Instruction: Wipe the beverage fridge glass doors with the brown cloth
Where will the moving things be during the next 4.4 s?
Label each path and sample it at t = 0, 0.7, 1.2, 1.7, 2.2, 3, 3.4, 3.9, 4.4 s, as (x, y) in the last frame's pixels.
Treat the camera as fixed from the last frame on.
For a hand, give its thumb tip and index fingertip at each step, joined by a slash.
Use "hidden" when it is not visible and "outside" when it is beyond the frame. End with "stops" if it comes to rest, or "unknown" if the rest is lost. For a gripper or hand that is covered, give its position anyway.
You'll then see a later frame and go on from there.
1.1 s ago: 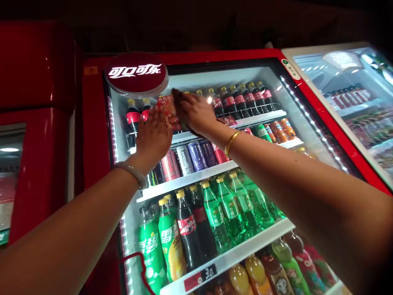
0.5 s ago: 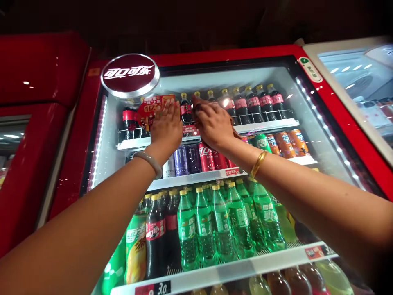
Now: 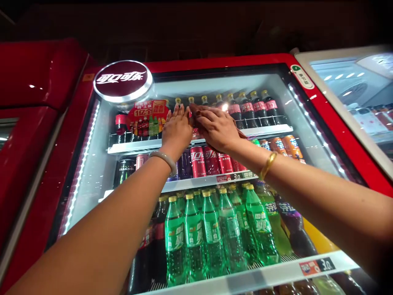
brown cloth: (199, 113) (239, 106) (242, 110) (237, 114) (252, 107) (283, 109) (304, 112) (296, 122) (302, 138)
left hand: (191, 120)/(187, 109) (201, 122)/(202, 109) (224, 121)/(218, 108) (230, 123)/(229, 109) (252, 128)/(248, 111) (253, 127)/(252, 111) (255, 129)/(256, 115) (286, 146)/(280, 130) (294, 153)/(291, 135)
right hand: (203, 125)/(199, 116) (230, 117)/(228, 110) (239, 121)/(236, 114) (242, 124)/(238, 116) (258, 116)/(254, 112) (278, 119)/(275, 111) (293, 121)/(290, 113) (296, 134)/(291, 124) (306, 154)/(300, 142)

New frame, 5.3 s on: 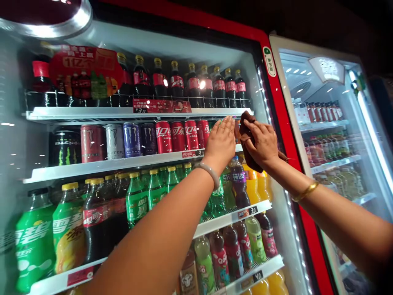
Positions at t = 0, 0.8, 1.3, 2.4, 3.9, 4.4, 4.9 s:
brown cloth: (247, 131) (235, 122) hidden (209, 137) (145, 115) (91, 114) (43, 124)
left hand: (234, 136)/(235, 121) (219, 144)/(222, 128) (199, 147)/(204, 130) (168, 156)/(171, 134) (99, 167)/(99, 139) (45, 177)/(47, 144) outside/(0, 171)
right hand: (247, 137)/(245, 124) (233, 129)/(235, 119) unknown

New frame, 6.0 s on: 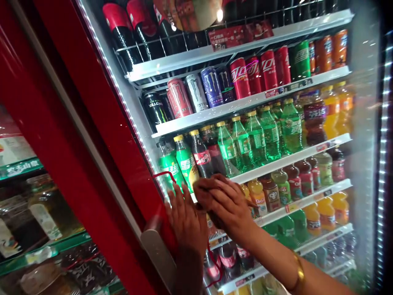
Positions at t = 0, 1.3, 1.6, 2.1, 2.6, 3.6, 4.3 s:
brown cloth: (206, 193) (236, 191) (280, 165) (303, 154) (315, 141) (289, 160) (334, 147)
left hand: (197, 203)/(182, 186) (227, 207)/(221, 189) (229, 201)/(218, 185) (259, 186)/(252, 168) (268, 185)/(268, 167) (275, 184)/(277, 165) (292, 175)/(296, 154)
right hand: (214, 204)/(205, 197) (246, 203)/(239, 197) (274, 178)/(274, 161) (292, 171)/(293, 156) (306, 160)/(307, 144) (293, 176)/(289, 167) (325, 157)/(329, 144)

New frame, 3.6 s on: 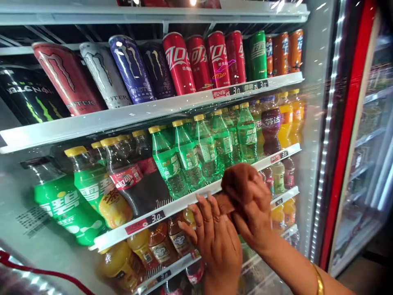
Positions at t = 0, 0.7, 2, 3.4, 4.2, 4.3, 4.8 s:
brown cloth: (235, 187) (284, 167) (291, 186) (321, 167) (330, 166) (317, 177) (310, 182)
left hand: (217, 219)/(212, 202) (238, 204)/(240, 182) (257, 189)/(266, 167) (314, 184)/(310, 164) (306, 198)/(301, 180) (305, 199)/(300, 182) (303, 205)/(296, 188)
right hand: (237, 208)/(232, 198) (276, 178)/(279, 165) (290, 196)/(291, 188) (318, 183)/(327, 170) (323, 183)/(335, 165) (314, 191)/(325, 178) (309, 196)/(318, 185)

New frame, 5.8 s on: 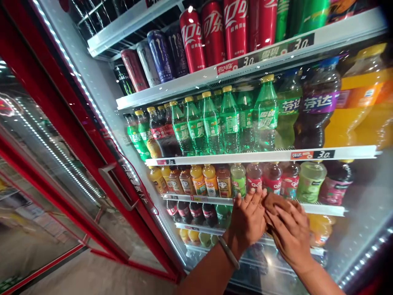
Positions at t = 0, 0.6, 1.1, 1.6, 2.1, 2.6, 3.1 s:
brown cloth: (276, 208) (247, 214) (236, 214) (225, 212) (204, 212) (188, 210) (176, 210)
left hand: (263, 211)/(266, 193) (231, 205)/(233, 189) (223, 212)/(223, 195) (206, 208)/(206, 193) (191, 207)/(192, 193) (179, 211)/(175, 195) (167, 208)/(164, 193)
right hand: (273, 218)/(272, 210) (250, 224)/(243, 216) (239, 223)/(230, 215) (227, 221)/(216, 214) (210, 220)/(198, 214) (191, 218)/(183, 215) (180, 217)/(173, 217)

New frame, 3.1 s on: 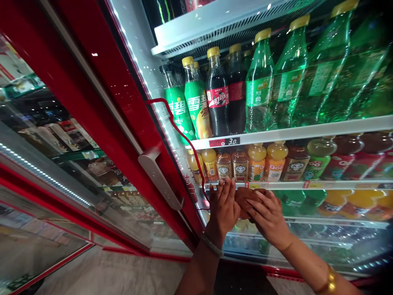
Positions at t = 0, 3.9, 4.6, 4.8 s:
brown cloth: (245, 201) (235, 200) (241, 223) (238, 218)
left hand: (232, 199)/(232, 181) (235, 213)/(236, 205) (245, 221)/(239, 210) (242, 213)/(237, 205)
right hand: (255, 208)/(245, 209) (246, 231)/(236, 224) (248, 236)/(237, 219) (249, 236)/(238, 210)

